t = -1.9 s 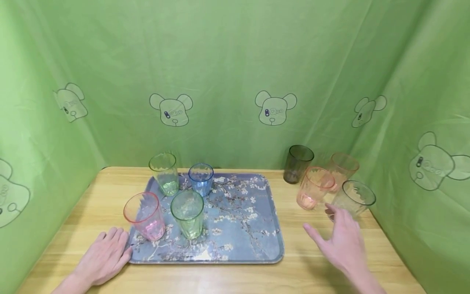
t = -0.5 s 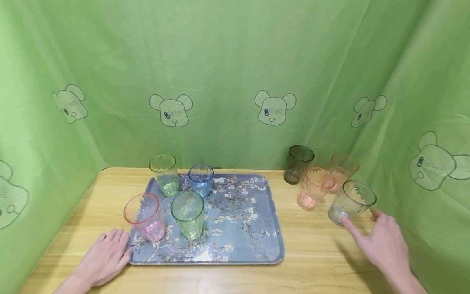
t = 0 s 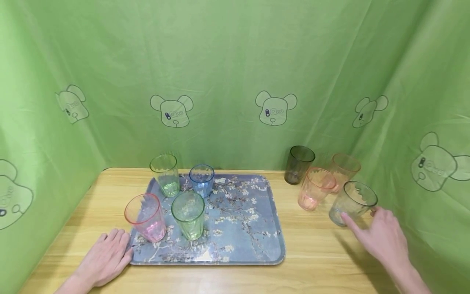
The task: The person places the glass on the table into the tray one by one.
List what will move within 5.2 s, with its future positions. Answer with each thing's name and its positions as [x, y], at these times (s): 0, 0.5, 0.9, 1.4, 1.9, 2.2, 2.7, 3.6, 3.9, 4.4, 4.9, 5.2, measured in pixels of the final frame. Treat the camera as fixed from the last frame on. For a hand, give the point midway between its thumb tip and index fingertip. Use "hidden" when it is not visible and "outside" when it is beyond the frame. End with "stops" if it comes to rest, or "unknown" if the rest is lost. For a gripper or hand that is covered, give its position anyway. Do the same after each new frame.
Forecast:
clear gray-tinted glass: [352, 203] [352, 204] [351, 203] [349, 203] [349, 205] [347, 207] [347, 210] [341, 214] [337, 214] [325, 212] [314, 209] [307, 205]
right hand: [371, 212] [372, 207] [369, 204] [365, 203] [365, 206] [364, 209] [362, 216] [357, 218] [351, 216] [339, 214] [328, 209] [321, 205]

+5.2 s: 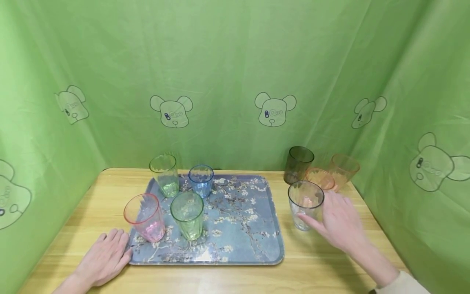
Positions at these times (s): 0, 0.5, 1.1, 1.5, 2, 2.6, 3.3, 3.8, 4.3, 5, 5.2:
clear gray-tinted glass: [305, 205] [293, 200] [282, 195] [276, 192] [268, 191] [258, 187] [248, 183] [241, 178] [236, 176] stops
right hand: [320, 206] [308, 200] [297, 194] [291, 191] [283, 192] [273, 185] [264, 184] [257, 178] [251, 176] stops

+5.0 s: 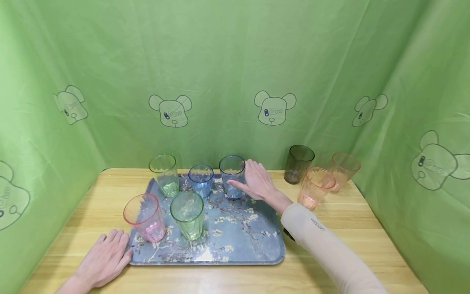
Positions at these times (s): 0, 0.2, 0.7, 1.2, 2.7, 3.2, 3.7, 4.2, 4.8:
right hand: [248, 175] [247, 175] [248, 173] [250, 173] [256, 172] [264, 174] [277, 176] [301, 177] [331, 177]

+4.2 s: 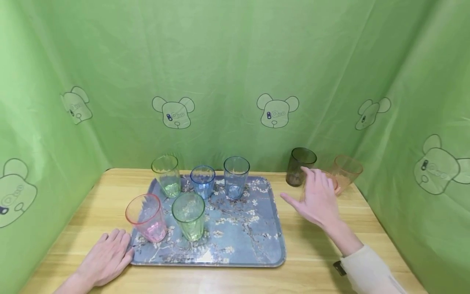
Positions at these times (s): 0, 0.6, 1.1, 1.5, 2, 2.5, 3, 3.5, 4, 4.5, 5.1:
right hand: [303, 179] [332, 180] [339, 184] [340, 186] [335, 193] [337, 189] [333, 189] [328, 193] [326, 191] stops

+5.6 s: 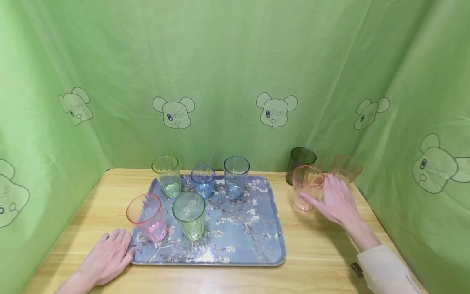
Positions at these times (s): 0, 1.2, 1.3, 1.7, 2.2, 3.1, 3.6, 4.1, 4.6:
clear pink glass: [307, 188] [290, 190] [288, 190] [281, 191] [274, 195] [262, 201] [256, 203] [246, 206] [239, 208]
right hand: [320, 189] [304, 190] [302, 190] [295, 192] [287, 196] [276, 202] [267, 202] [259, 205] [253, 206]

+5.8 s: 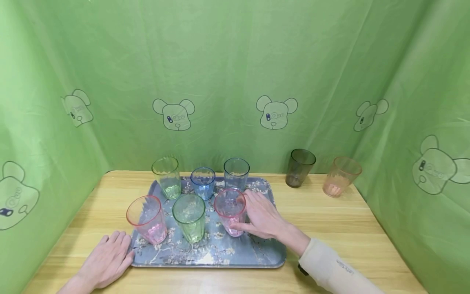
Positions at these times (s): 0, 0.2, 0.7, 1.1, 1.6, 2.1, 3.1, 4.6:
right hand: [245, 212] [246, 212] [246, 213] [247, 213] [247, 213] [255, 208] [291, 193] [344, 186]

